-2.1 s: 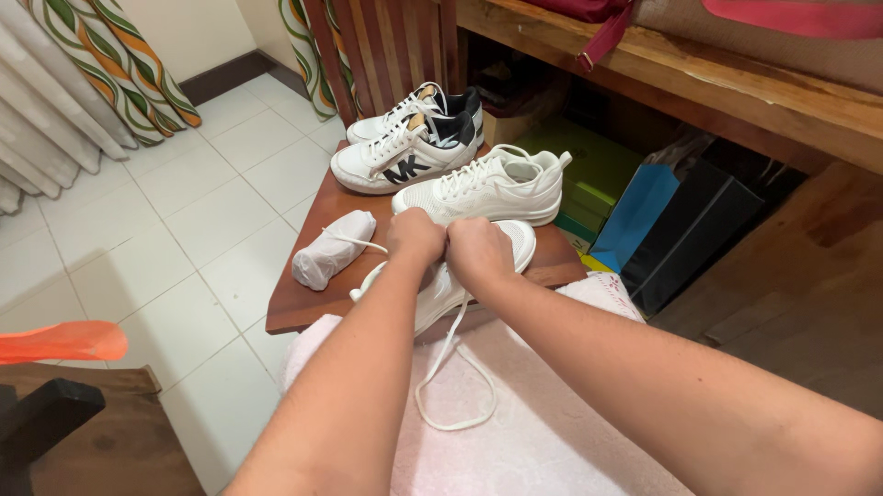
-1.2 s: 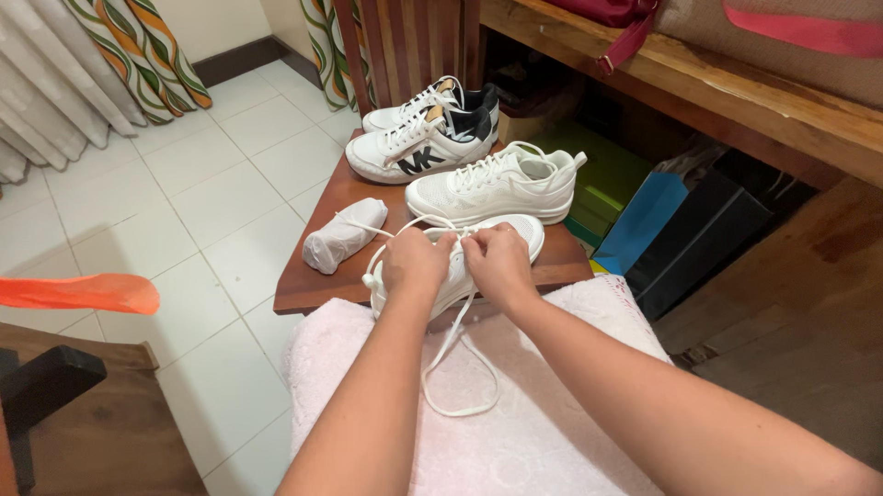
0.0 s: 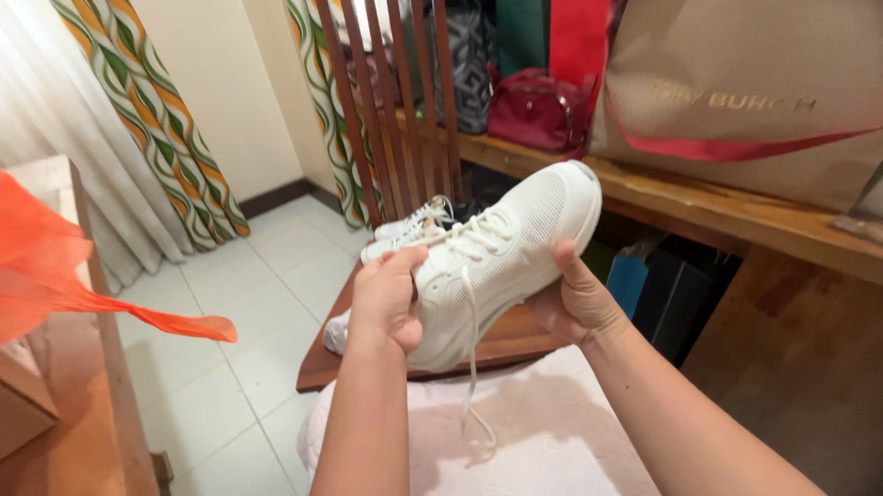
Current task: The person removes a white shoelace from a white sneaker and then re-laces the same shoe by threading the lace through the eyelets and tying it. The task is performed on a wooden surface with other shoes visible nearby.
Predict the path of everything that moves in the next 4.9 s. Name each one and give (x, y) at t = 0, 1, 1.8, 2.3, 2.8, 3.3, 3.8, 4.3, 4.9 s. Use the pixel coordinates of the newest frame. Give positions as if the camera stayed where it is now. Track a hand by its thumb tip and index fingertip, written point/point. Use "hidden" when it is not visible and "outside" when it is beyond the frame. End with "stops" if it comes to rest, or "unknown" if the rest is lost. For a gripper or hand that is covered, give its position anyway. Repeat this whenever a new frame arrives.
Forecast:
white mesh sneaker: (494, 259) (554, 233) (469, 227) (458, 211) (462, 211) (447, 250) (475, 289) (485, 298) (493, 322)
white shoelace: (469, 296) (512, 288) (480, 280) (467, 284) (487, 291) (471, 279) (483, 304) (492, 312) (490, 300)
left hand: (426, 246)/(425, 238) (432, 205)/(408, 184) (388, 227)/(356, 189) (370, 235)/(349, 201) (368, 235)/(344, 201) (396, 240)/(371, 201) (437, 259)/(416, 216) (445, 261)/(419, 214) (463, 280)/(455, 235)
right hand: (572, 247)/(510, 222) (637, 228)/(584, 164) (602, 171)/(595, 193) (469, 240)/(460, 272) (466, 266)/(471, 281) (478, 208)/(484, 200) (455, 223)/(453, 227) (465, 233)/(448, 214) (523, 162)/(522, 158)

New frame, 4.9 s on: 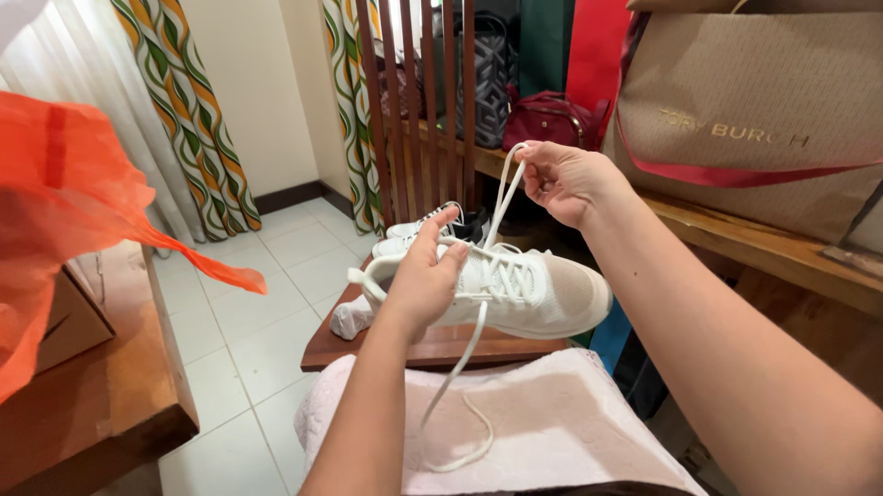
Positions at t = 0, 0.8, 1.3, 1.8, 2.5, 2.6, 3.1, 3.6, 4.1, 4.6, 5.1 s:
white mesh sneaker: (490, 289) (493, 308) (486, 308) (456, 317) (447, 310) (456, 311) (464, 329) (461, 321) stops
white shoelace: (488, 276) (489, 296) (483, 292) (448, 293) (452, 293) (458, 297) (465, 316) (454, 321) (458, 320) stops
left hand: (465, 249)/(460, 211) (471, 260)/(476, 231) (466, 258)/(471, 230) (430, 263)/(441, 234) (427, 255)/(435, 233) (442, 264)/(447, 242) (454, 290)/(451, 269) (437, 312)/(446, 288) (446, 317)/(443, 302) (447, 325)/(439, 316) (446, 329)/(440, 320)
right hand: (524, 151)/(523, 148) (541, 221)/(540, 219) (558, 207)/(544, 207) (663, 223)/(644, 211) (652, 194)/(643, 196) (628, 185)/(621, 189) (488, 291)/(483, 291) (478, 305)/(475, 309) (507, 279)/(504, 279) (515, 275)/(512, 274) (512, 282)/(509, 282)

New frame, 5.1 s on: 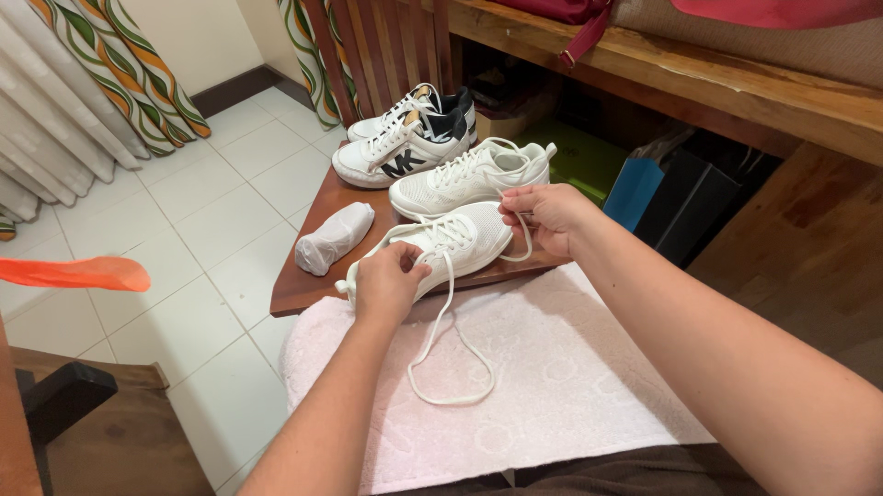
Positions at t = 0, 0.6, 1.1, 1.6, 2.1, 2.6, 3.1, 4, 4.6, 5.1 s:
white mesh sneaker: (439, 252) (439, 253) (430, 263) (430, 270) (433, 266) (429, 269) (436, 272) (435, 275) (435, 269) (436, 265)
white shoelace: (447, 254) (449, 258) (449, 269) (453, 281) (453, 280) (451, 282) (452, 290) (453, 292) (453, 289) (440, 284)
left hand: (428, 270)/(418, 259) (429, 273)/(419, 261) (428, 274)/(422, 258) (433, 284)/(425, 269) (431, 281)/(424, 276) (427, 284)/(426, 277) (426, 282)/(427, 279) (428, 281)/(424, 272) (429, 279)/(429, 262) (430, 280)/(430, 264)
right hand: (507, 199)/(502, 198) (502, 211)/(496, 211) (455, 235)/(451, 231) (449, 248)/(443, 254) (445, 251)/(436, 258) (441, 253)/(434, 259) (445, 258)/(435, 261) (438, 259)/(431, 257) (445, 266)/(457, 270) (442, 305)/(442, 312)

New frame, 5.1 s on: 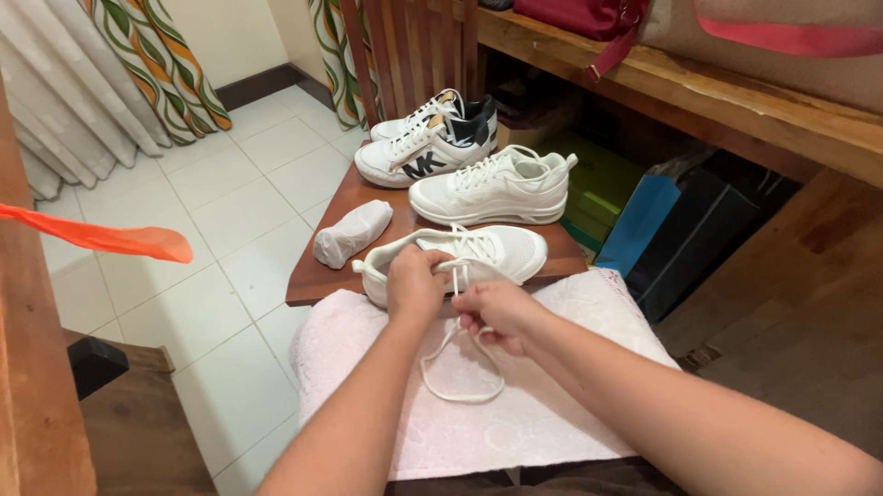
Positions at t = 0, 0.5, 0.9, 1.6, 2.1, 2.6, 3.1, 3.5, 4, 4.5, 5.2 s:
white mesh sneaker: (455, 262) (454, 259) (454, 259) (460, 262) (462, 266) (461, 277) (466, 277) (470, 284) (452, 270) (450, 253) (459, 255)
white shoelace: (458, 281) (459, 278) (460, 280) (465, 290) (451, 296) (450, 305) (456, 306) (465, 312) (456, 288) (464, 276) (463, 289)
left hand: (448, 276)/(450, 260) (447, 268)/(450, 257) (448, 280)/(445, 267) (456, 295)/(458, 281) (438, 299)/(441, 284) (433, 304)/(438, 292) (438, 304)/(442, 291) (449, 313)/(451, 297) (442, 293)/(442, 277) (457, 258)/(449, 248) (460, 260)/(454, 248)
right hand: (458, 301)/(458, 307) (481, 295)/(474, 308) (510, 276)/(508, 281) (533, 273)/(525, 278) (529, 261)/(518, 261) (524, 259)/(511, 257) (552, 245)/(532, 243) (550, 238)/(543, 238) (558, 216)/(560, 221) (475, 246)/(484, 266) (469, 324)/(477, 337)

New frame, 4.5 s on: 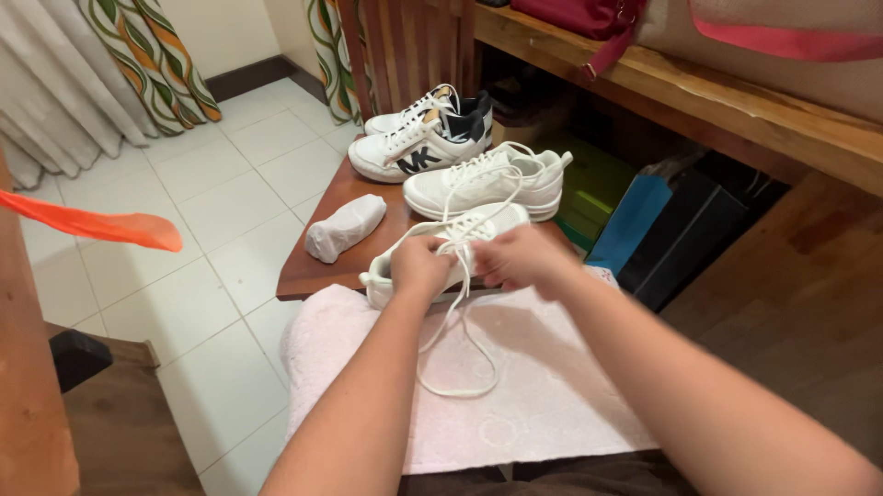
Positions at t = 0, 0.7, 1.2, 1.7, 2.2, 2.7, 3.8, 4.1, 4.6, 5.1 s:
white shoelace: (464, 276) (461, 289) (461, 291) (469, 290) (471, 301) (467, 295) (461, 292) (466, 301) (463, 299) (472, 293)
right hand: (476, 246)/(484, 267) (469, 323)/(475, 337) (476, 330)/(482, 341) (467, 274)/(468, 282) (480, 332)/(491, 341) (476, 299)/(479, 303) (469, 256)/(477, 257) (465, 263)/(469, 262) (464, 260)/(460, 268) (472, 263)/(475, 261)

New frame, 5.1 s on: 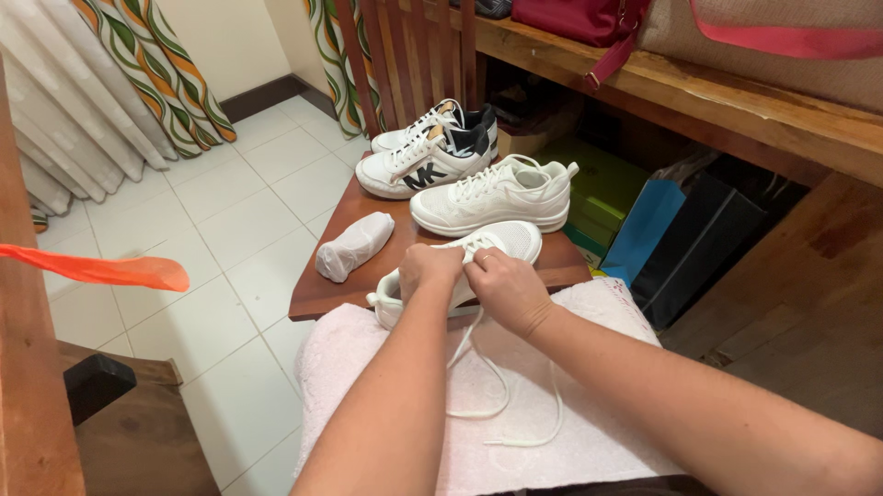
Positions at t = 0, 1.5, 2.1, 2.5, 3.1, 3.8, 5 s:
white mesh sneaker: (461, 266) (462, 270) (465, 270) (466, 272) (475, 275) stops
white shoelace: (476, 310) (474, 305) (465, 317) (465, 318) (485, 335) (473, 327) (481, 318)
left hand: (456, 257)/(438, 264) (464, 266)/(456, 272) (462, 259)/(458, 266) (454, 265)/(457, 268) (462, 267)/(465, 272) (462, 267)/(475, 269) (474, 274)/(471, 283)
right hand: (474, 279)/(477, 277) (469, 280)/(465, 288) (469, 287)/(466, 293) (468, 292)/(468, 302) (473, 295)/(476, 300) (473, 302)/(473, 306) (475, 287)/(471, 309)

